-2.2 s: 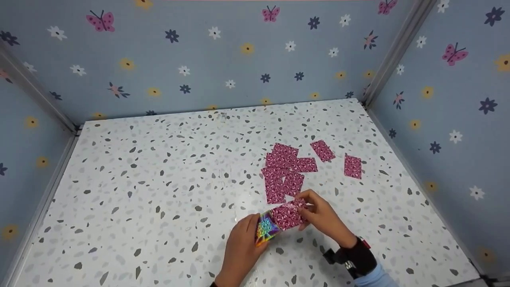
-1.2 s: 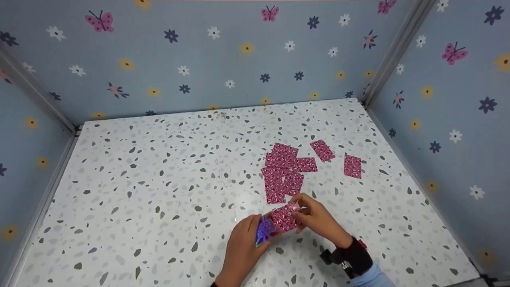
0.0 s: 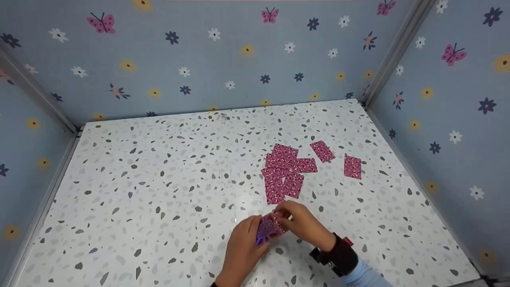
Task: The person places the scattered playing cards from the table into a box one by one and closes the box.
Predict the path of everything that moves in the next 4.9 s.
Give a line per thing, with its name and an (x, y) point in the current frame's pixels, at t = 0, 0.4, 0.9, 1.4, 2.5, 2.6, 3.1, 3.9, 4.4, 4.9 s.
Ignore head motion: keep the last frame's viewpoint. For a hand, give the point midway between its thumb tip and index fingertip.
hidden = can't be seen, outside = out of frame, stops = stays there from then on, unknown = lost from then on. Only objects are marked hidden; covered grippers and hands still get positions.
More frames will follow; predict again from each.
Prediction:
pink patterned playing card: (352, 167) (352, 167) (352, 167) hidden (353, 169) (354, 173) (357, 183) (348, 189) (342, 190) (331, 193)
right hand: (271, 213) (272, 210) (311, 178) (339, 161) (344, 164) (345, 166) (349, 169) (341, 182) (339, 178) (330, 181)

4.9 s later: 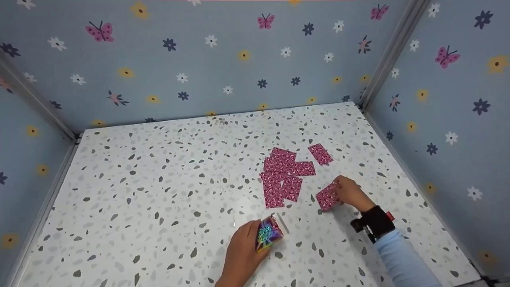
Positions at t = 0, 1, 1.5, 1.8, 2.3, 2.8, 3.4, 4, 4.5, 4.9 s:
pink patterned playing card: (329, 195) (297, 209) (290, 215) (289, 217) (289, 220) (283, 224) (277, 225) (272, 226) hidden hidden
right hand: (328, 184) (298, 196) (291, 204) (289, 206) (287, 209) (278, 210) (273, 209) (268, 214) (267, 212) (282, 191)

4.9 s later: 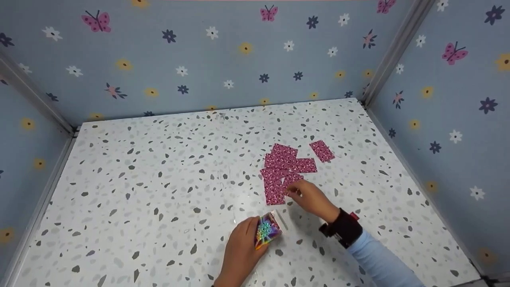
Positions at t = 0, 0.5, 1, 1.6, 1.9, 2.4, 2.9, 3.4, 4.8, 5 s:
pink patterned playing card: (322, 151) (322, 151) (321, 151) (321, 153) (321, 157) (329, 160) (336, 167) (330, 174) (289, 214) (288, 217)
right hand: (283, 188) (325, 158) (322, 152) (321, 154) (322, 157) (324, 163) (334, 169) (327, 170) (290, 203) (290, 205)

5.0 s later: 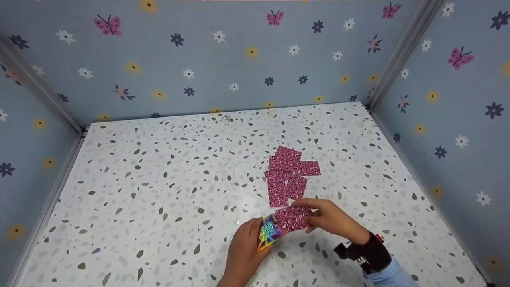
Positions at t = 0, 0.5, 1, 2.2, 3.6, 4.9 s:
pink patterned playing card: (292, 218) (290, 222) (285, 225) (277, 225) hidden hidden
right hand: (294, 207) (291, 212) (282, 212) (273, 215) (311, 161) (314, 168)

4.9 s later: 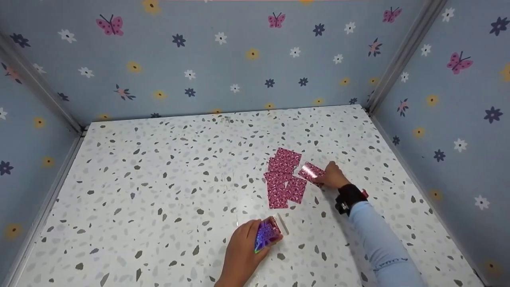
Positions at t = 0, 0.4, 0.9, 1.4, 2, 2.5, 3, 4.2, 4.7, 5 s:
pink patterned playing card: (312, 174) (320, 170) (319, 172) (304, 183) (286, 207) (284, 214) (286, 216) (278, 223) (275, 225) (274, 226)
right hand: (314, 170) (319, 168) (318, 165) (299, 174) (287, 194) (286, 202) (285, 204) (272, 209) stops

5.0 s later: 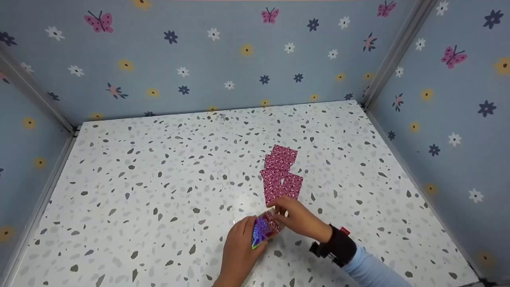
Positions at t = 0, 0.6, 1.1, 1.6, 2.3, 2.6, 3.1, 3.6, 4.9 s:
pink patterned playing card: (292, 187) (291, 186) (291, 186) (294, 189) (299, 190) (303, 191) (301, 198) (296, 201) (282, 216)
right hand: (265, 207) (286, 179) (287, 181) (293, 183) (300, 186) (303, 185) (298, 185) (293, 186) (283, 203)

